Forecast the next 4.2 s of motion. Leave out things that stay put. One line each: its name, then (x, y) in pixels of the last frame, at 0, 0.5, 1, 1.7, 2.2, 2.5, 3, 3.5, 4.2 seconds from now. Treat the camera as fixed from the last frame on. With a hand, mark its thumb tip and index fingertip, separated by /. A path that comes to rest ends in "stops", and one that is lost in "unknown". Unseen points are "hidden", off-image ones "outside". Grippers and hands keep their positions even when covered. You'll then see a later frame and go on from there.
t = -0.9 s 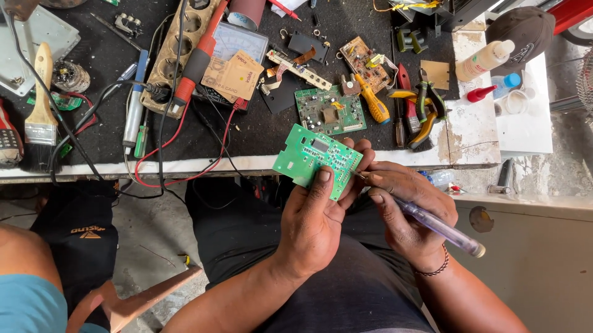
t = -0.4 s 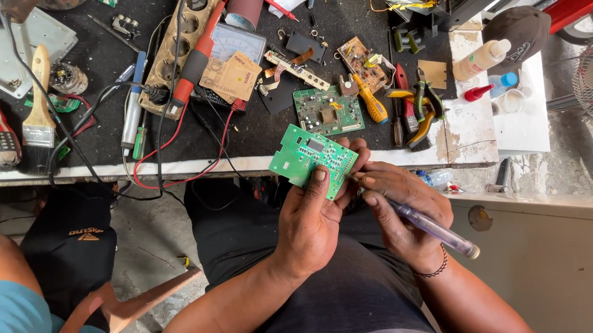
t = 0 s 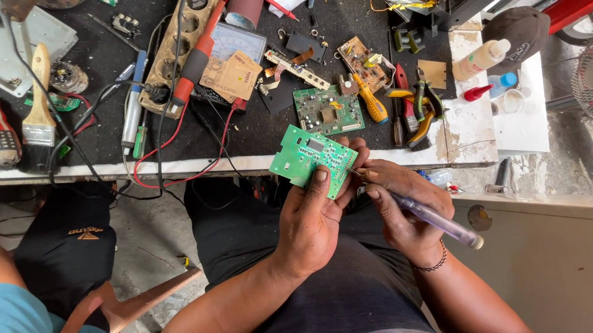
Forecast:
purple translucent pen-shaped tool: (425, 215) (420, 228) (430, 213) (426, 211) (428, 208) (428, 201) (418, 206) stops
right hand: (370, 189)/(368, 177) (365, 207)/(362, 195) (380, 185)/(380, 173) (374, 186)/(374, 173) (374, 187)/(374, 170) (373, 181)/(372, 165) (361, 187)/(362, 172) (368, 176)/(365, 163) (367, 179)/(365, 166)

